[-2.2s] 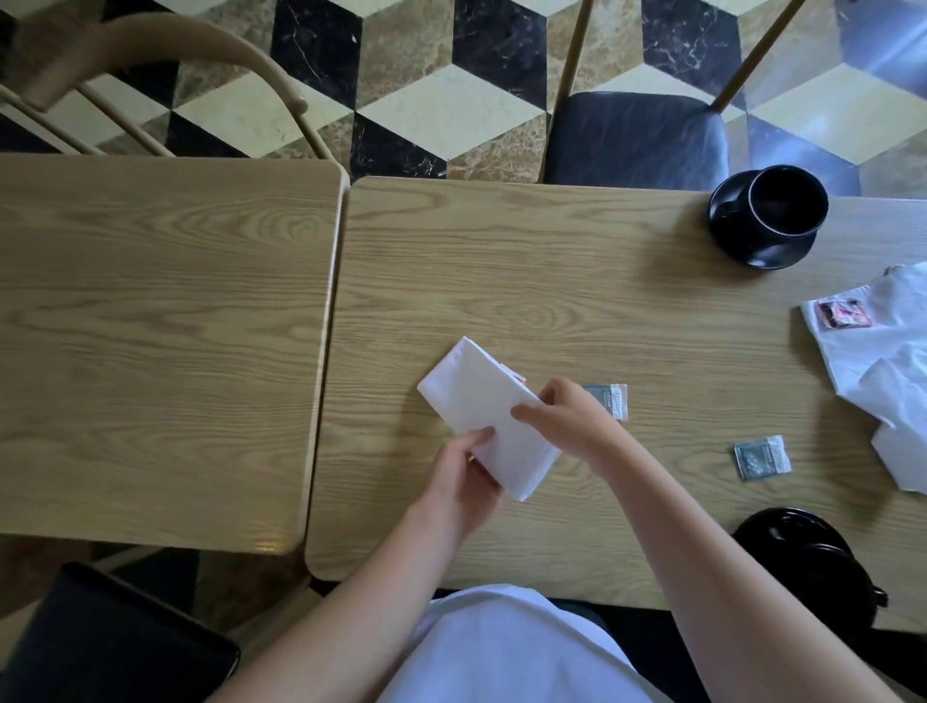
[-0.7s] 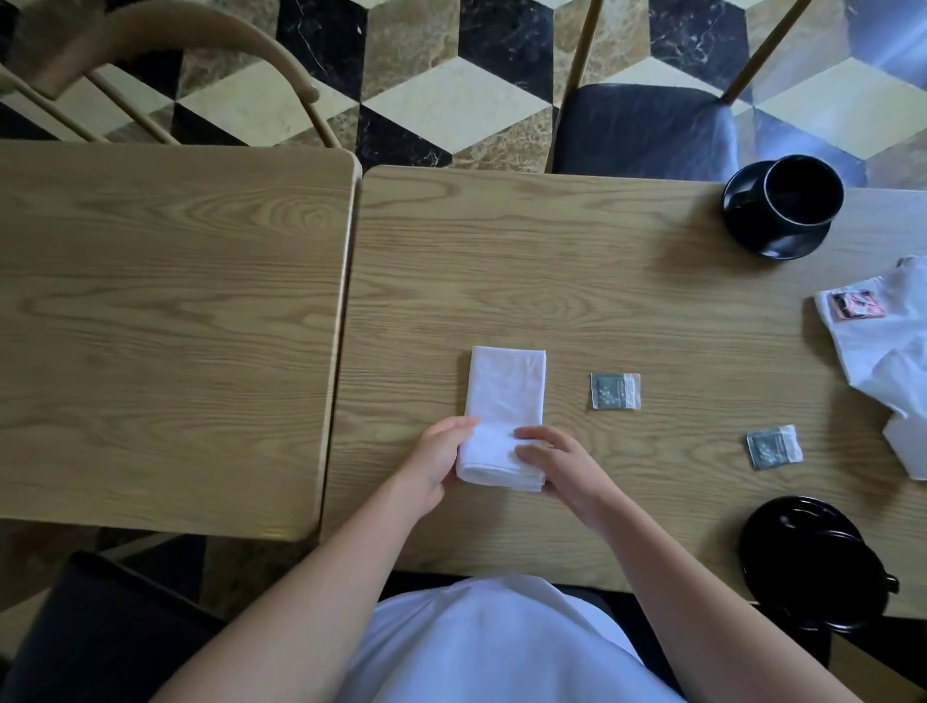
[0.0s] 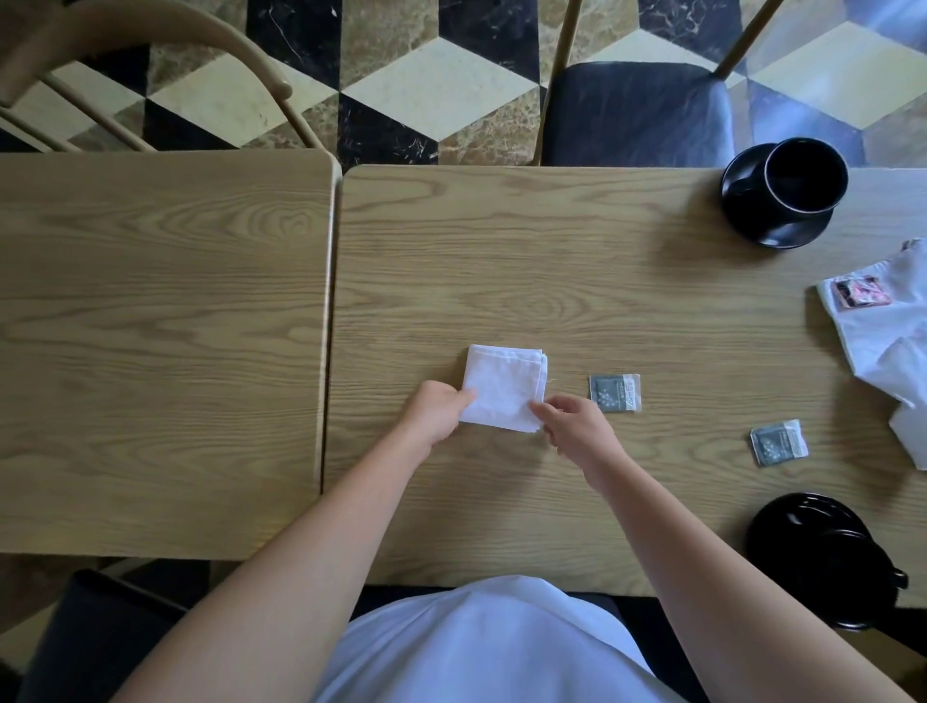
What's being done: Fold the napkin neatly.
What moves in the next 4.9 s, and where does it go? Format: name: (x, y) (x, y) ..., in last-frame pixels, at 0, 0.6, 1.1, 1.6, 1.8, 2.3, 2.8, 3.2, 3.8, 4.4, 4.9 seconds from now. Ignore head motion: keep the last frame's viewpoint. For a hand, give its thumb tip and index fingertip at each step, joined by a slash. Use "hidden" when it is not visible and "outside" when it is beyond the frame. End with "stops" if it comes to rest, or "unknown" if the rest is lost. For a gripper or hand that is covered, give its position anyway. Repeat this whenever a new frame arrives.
white cloth napkin: (504, 387) (505, 383) (504, 386) (503, 384) (501, 385) (558, 438) (660, 530) (669, 535) (677, 534) stops
white cloth napkin: (888, 341) (888, 341) (888, 341) (888, 341) (888, 341) (888, 341) (888, 341) (888, 341) (888, 341) (911, 354) outside
left hand: (469, 394)/(453, 410) (498, 414)/(498, 368) (488, 398)/(488, 344) (462, 387)/(445, 361) (474, 401)/(461, 404) (531, 431)/(528, 415) (624, 526)/(623, 524) (641, 527)/(629, 532) (879, 416)/(867, 405) outside outside
right hand: (531, 402)/(534, 421) (506, 413)/(513, 374) (521, 406)/(518, 356) (540, 396)/(550, 364) (527, 402)/(541, 409) (583, 467)/(595, 475) (713, 571)/(698, 571) (727, 580)/(720, 561) outside outside outside

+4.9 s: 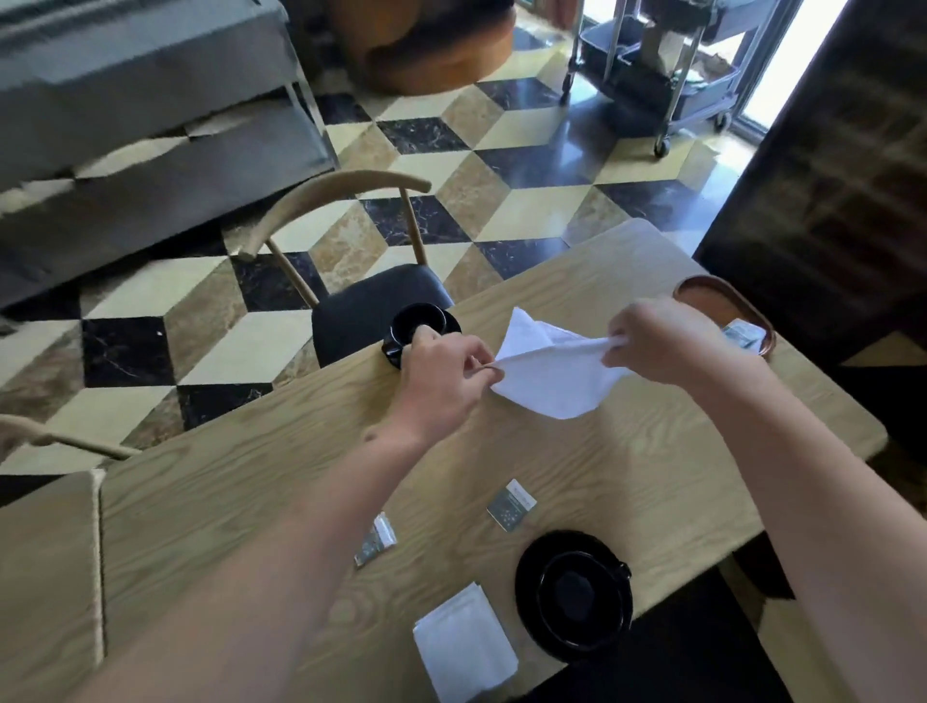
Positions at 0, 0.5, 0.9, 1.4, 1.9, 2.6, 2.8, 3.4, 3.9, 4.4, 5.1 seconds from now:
white cloth napkin: (555, 370) (499, 322) (310, 372) (142, 394) (230, 497) (279, 589) (283, 569) (303, 546) (310, 550) (309, 546) (300, 537)
left hand: (502, 367)/(494, 365) (298, 255)/(296, 269) outside outside (63, 698)/(65, 701) outside (100, 663)/(96, 672) (126, 554)/(122, 565) (137, 550)/(132, 561) (140, 545)/(131, 561) (256, 569)/(252, 537)
right hand: (613, 359)/(634, 357) (595, 242)/(607, 252) (373, 279)/(394, 277) (207, 247)/(203, 251) (364, 512)/(348, 511) (405, 604)/(405, 612) (387, 527)/(394, 529) (369, 443)/(368, 443) (367, 439)/(370, 441) (364, 433)/(367, 431) (268, 567)/(266, 531)

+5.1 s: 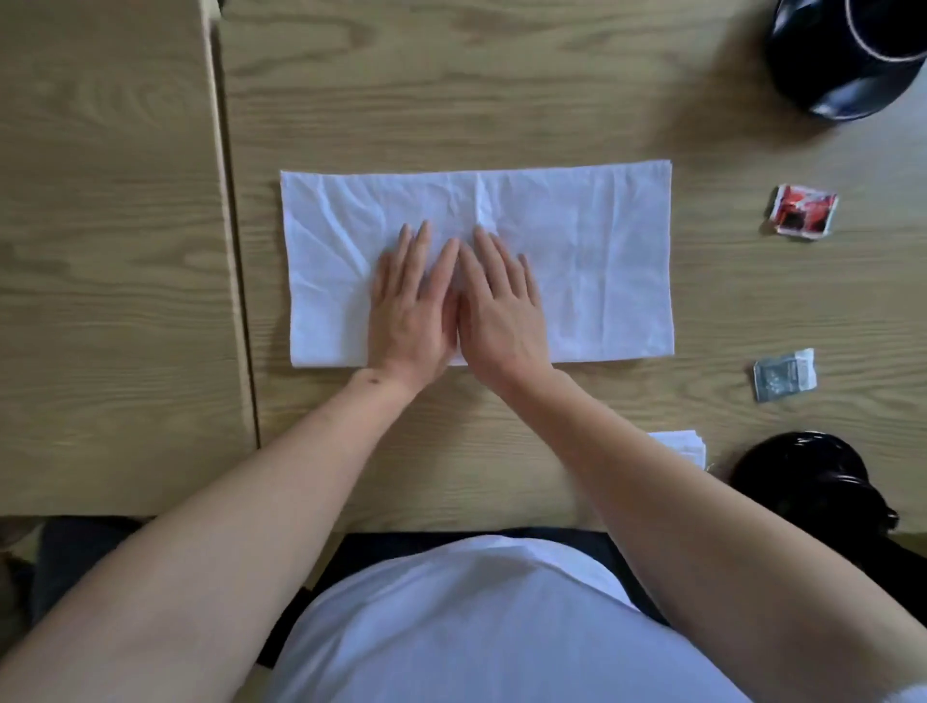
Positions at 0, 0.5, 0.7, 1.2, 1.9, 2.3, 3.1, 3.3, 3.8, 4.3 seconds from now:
white cloth napkin: (478, 264) (476, 270) (477, 269) (477, 272) (463, 314) (416, 295) hidden outside (454, 392) (451, 305)
left hand: (448, 292)/(447, 246) (356, 273)/(345, 218) (355, 273)/(342, 217) (568, 369)/(562, 371) (496, 377)/(501, 371) (242, 254)/(163, 306) unknown
right hand: (466, 299)/(469, 249) (582, 298)/(605, 239) (583, 297)/(605, 237) (609, 194)/(619, 146) (578, 230)/(627, 245) (642, 119)/(651, 191) unknown

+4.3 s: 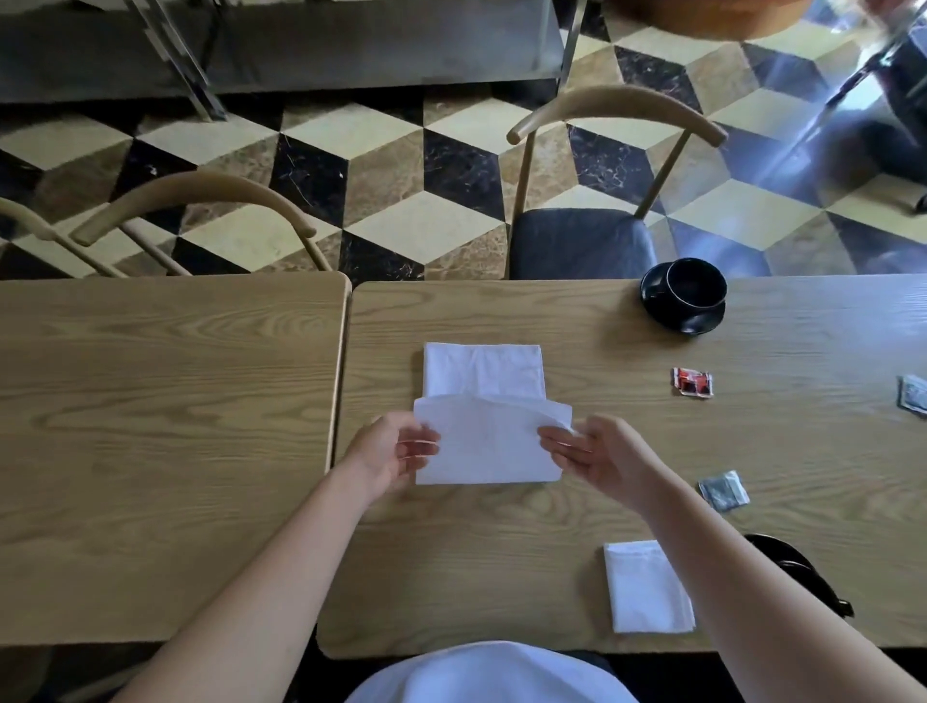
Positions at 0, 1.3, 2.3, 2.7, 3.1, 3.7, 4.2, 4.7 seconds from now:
white cloth napkin: (487, 416) (484, 397) (483, 401) (483, 437) (489, 473) (487, 451) stops
left hand: (419, 428)/(431, 430) (468, 399)/(470, 371) (430, 441)/(431, 447) (414, 476)/(404, 459) (424, 515)/(427, 509) (422, 441)/(415, 451) (422, 429)/(413, 437) (474, 463)/(475, 475)
right hand: (572, 438)/(566, 435) (481, 406)/(482, 375) (530, 439)/(529, 455) (542, 480)/(552, 472) (560, 513)/(555, 498) (543, 433)/(545, 447) (540, 420)/(554, 426) (498, 478)/(505, 470)

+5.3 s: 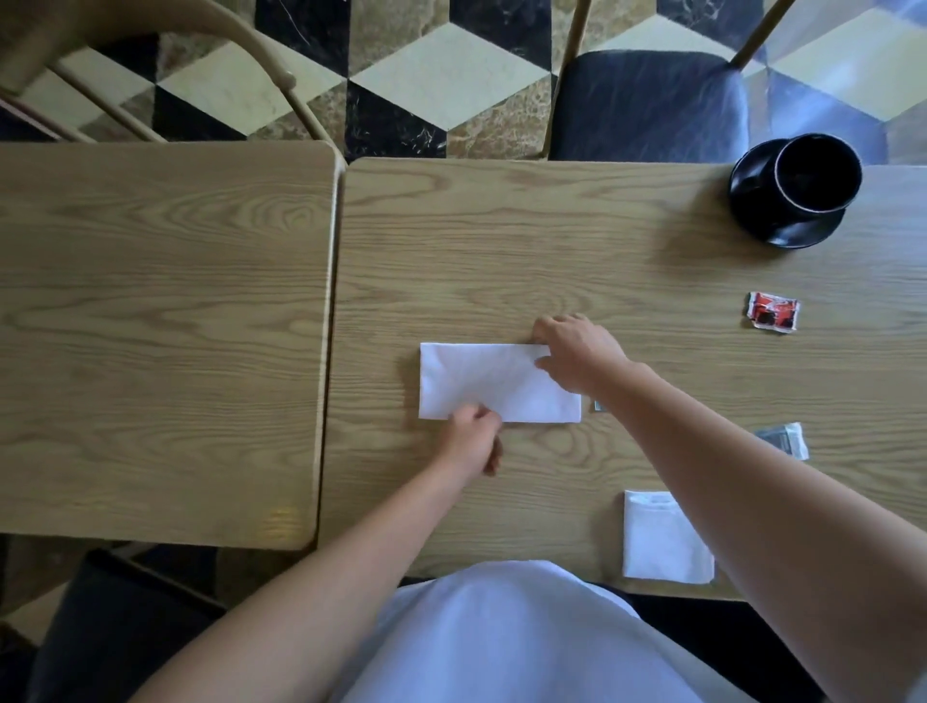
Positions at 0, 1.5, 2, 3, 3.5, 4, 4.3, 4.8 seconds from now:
white cloth napkin: (498, 383) (495, 438) (507, 394) (503, 385) (501, 373) (502, 382) stops
left hand: (492, 426)/(494, 430) (466, 447)/(442, 436) (466, 432)/(484, 428) (471, 359)/(458, 375) (494, 413)/(494, 396) (493, 390)/(491, 379) (500, 406)/(493, 383) (471, 409)/(469, 411)
right hand: (537, 360)/(541, 334) (526, 468)/(509, 446) (531, 441)/(519, 432) (539, 387)/(550, 382) (512, 414)/(508, 388) (505, 404)/(511, 366) (508, 399)/(511, 370) (524, 403)/(534, 413)

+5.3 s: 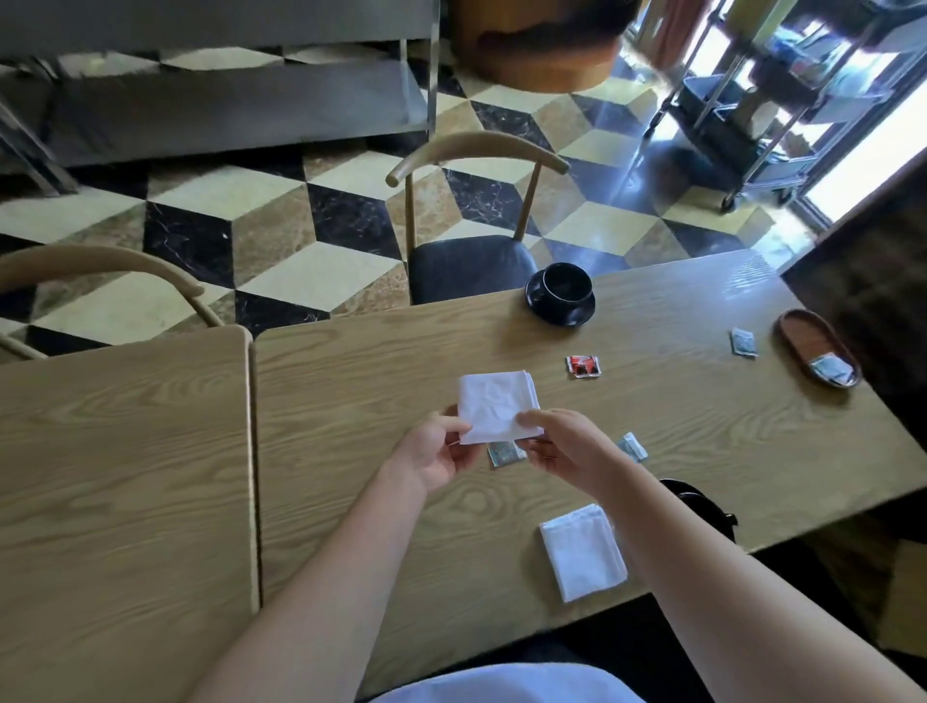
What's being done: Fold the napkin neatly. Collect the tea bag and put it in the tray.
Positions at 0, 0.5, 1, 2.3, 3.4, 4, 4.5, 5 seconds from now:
white cloth napkin: (498, 406) (599, 372) (644, 315) (626, 299) stops
red tea bag packet: (432, 452) (432, 452) (432, 452) (432, 452) (438, 448) (507, 451) (548, 434) (546, 432)
grey-green tea bag packet: (505, 454) (505, 454) (505, 454) (505, 454) (498, 452) (522, 453) (550, 460) (546, 459)
grey-green tea bag packet: (633, 446) (633, 446) (633, 446) (633, 446) (633, 446) (633, 446) (620, 452) (599, 371)
left hand: (471, 432)/(477, 416) (572, 392)/(575, 377) (629, 336)/(631, 321) (538, 436)/(541, 447) (434, 454)/(430, 454) (505, 438)/(519, 443) (552, 451)/(557, 443) (549, 448)/(552, 443)
right hand: (514, 425)/(515, 426) (620, 373)/(617, 382) (663, 318)/(658, 319) (566, 406)/(568, 405) (506, 446)/(500, 427) (530, 439)/(540, 440) (624, 459)/(617, 435) (597, 379)/(602, 376)

